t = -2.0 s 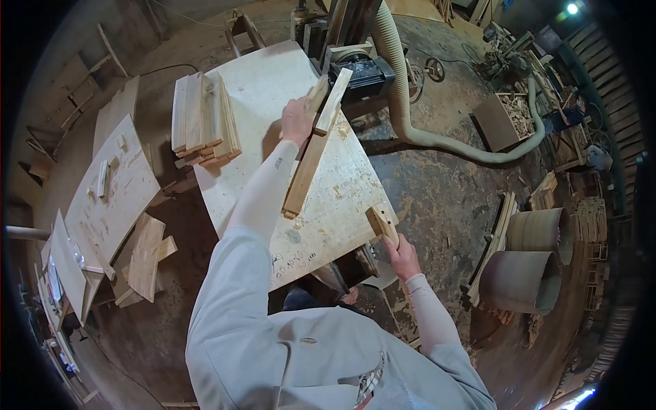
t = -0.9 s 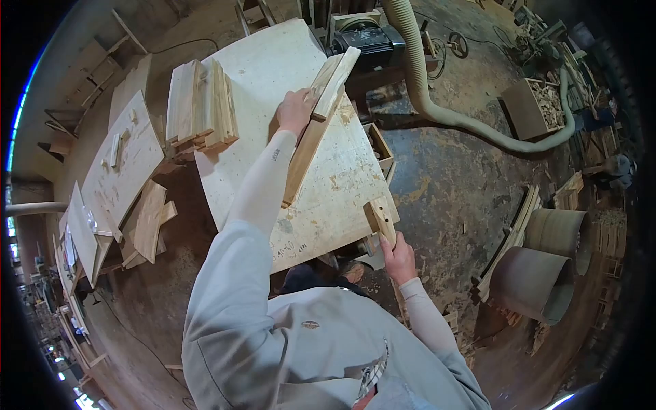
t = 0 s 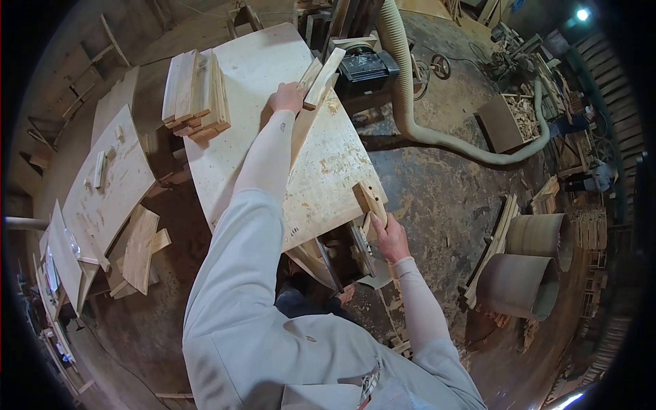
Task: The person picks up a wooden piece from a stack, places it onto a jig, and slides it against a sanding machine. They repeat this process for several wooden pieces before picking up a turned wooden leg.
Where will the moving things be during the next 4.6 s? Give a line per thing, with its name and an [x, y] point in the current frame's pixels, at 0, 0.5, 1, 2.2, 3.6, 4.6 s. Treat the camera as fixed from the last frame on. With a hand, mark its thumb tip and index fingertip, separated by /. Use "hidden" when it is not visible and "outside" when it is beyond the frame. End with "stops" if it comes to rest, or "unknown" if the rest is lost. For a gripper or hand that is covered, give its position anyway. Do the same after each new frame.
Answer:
left hand: [306, 88]/[301, 84] [296, 88]/[292, 80] [301, 97]/[294, 95] [310, 82]/[304, 80] [309, 84]/[304, 87] [313, 73]/[308, 76]

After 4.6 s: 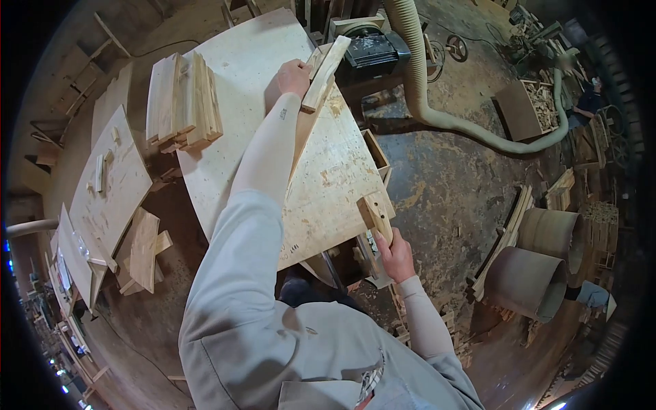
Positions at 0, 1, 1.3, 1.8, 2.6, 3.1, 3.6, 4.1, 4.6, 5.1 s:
pale wooden slat: [315, 61] [309, 60] [311, 72] [317, 62] [316, 60] [317, 59] [317, 58] [315, 59] [312, 56] [384, 217]
left hand: [311, 65]/[306, 68] [311, 71]/[305, 66] [305, 78]/[302, 83] [311, 67]/[308, 71] [313, 61]/[308, 64] [311, 62]/[306, 64] [311, 62]/[306, 63] [312, 61]/[308, 62] [309, 59]/[305, 56] [354, 203]/[357, 190]
right hand: [378, 235]/[385, 237] [382, 236]/[390, 238] [384, 237]/[393, 241] [382, 237]/[390, 238] [378, 236]/[386, 237] [379, 236]/[386, 238] [380, 235]/[388, 239] [379, 235]/[386, 237] [380, 236]/[387, 238] [383, 238]/[395, 207]

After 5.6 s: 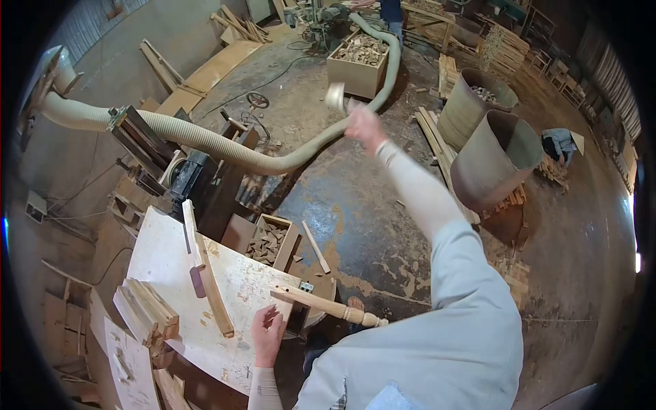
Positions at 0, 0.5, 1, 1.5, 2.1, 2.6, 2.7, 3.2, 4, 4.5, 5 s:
brownish wooden slat: hidden hidden hidden [124, 317] [117, 317] [131, 279] [149, 276] [178, 256] [184, 249] stops
left hand: [282, 318]/[276, 308] [274, 323]/[271, 319] [201, 320]/[193, 315] [145, 324]/[130, 321] [130, 333]/[122, 319] [112, 274]/[110, 259] [130, 261]/[132, 249] [177, 256]/[169, 252] [185, 255]/[183, 253] stops
right hand: [347, 120]/[346, 119] [342, 192]/[340, 194] [330, 276]/[328, 267] [292, 313]/[294, 288] [291, 310]/[294, 289] [293, 309]/[297, 289] [293, 309]/[297, 289] [297, 309]/[299, 289] [291, 307]/[296, 289] [292, 305]/[301, 297] [295, 304]/[301, 293]

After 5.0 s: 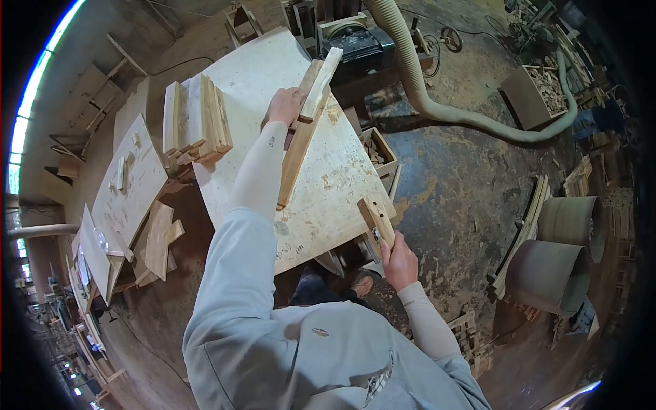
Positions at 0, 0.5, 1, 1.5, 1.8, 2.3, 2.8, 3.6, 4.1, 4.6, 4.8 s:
plywood sliding jig table with fence and turned-leg handle: [291, 152] [288, 166] [278, 164] [287, 155] [294, 148] [295, 152] [292, 167] [282, 157] [285, 145] [289, 145] [290, 151]
left hand: [303, 94]/[297, 90] [303, 93]/[298, 88] [298, 95]/[295, 85] [294, 116]/[289, 110] [300, 104]/[294, 99] [305, 93]/[298, 88] [304, 92]/[296, 86] [298, 99]/[294, 91] [304, 93]/[301, 93] [305, 85]/[302, 83] [304, 84]/[300, 81]

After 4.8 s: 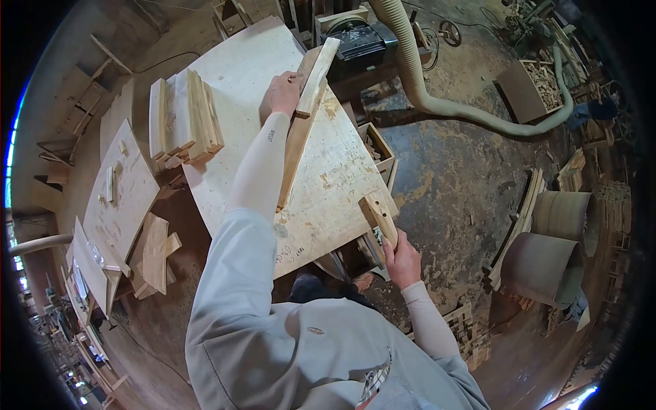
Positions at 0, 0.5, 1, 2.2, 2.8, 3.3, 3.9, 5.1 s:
plywood sliding jig table with fence and turned-leg handle: [288, 149] [286, 152] [283, 154] [286, 145] [283, 149] [282, 148] [287, 148] [275, 150]

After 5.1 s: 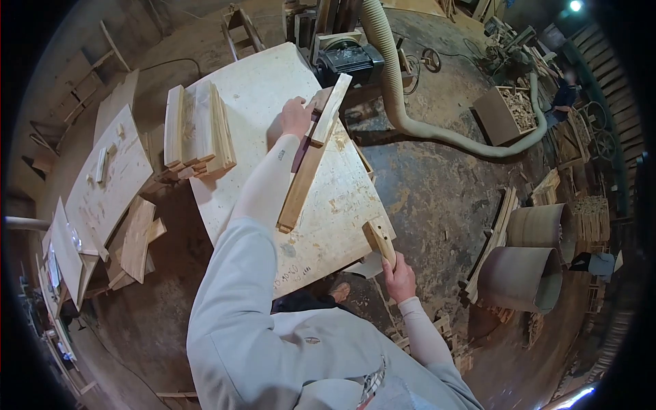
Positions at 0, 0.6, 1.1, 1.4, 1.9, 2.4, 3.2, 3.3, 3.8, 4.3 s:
plywood sliding jig table with fence and turned-leg handle: [290, 174] [291, 166] [287, 168] [287, 169] [287, 169] [288, 170] [317, 186] stops
brownish wooden slat: [318, 101] [324, 91] [325, 89] [327, 86] [322, 88] [318, 89] [453, 257] [476, 247] hidden hidden
left hand: [312, 104]/[306, 103] [322, 94]/[317, 100] [324, 90]/[317, 95] [323, 88]/[317, 92] [321, 89]/[315, 90] [317, 90]/[311, 90] [435, 257]/[440, 246] [435, 249]/[437, 236] [432, 247]/[429, 236] [428, 245]/[427, 234]
right hand: [385, 260]/[392, 254] [384, 260]/[390, 253] [381, 258]/[388, 252] [381, 257]/[388, 250] [382, 257]/[388, 251] [383, 259]/[389, 253] [457, 259]/[455, 251] [473, 254]/[470, 249] [483, 248]/[482, 245] [481, 233]/[480, 223]

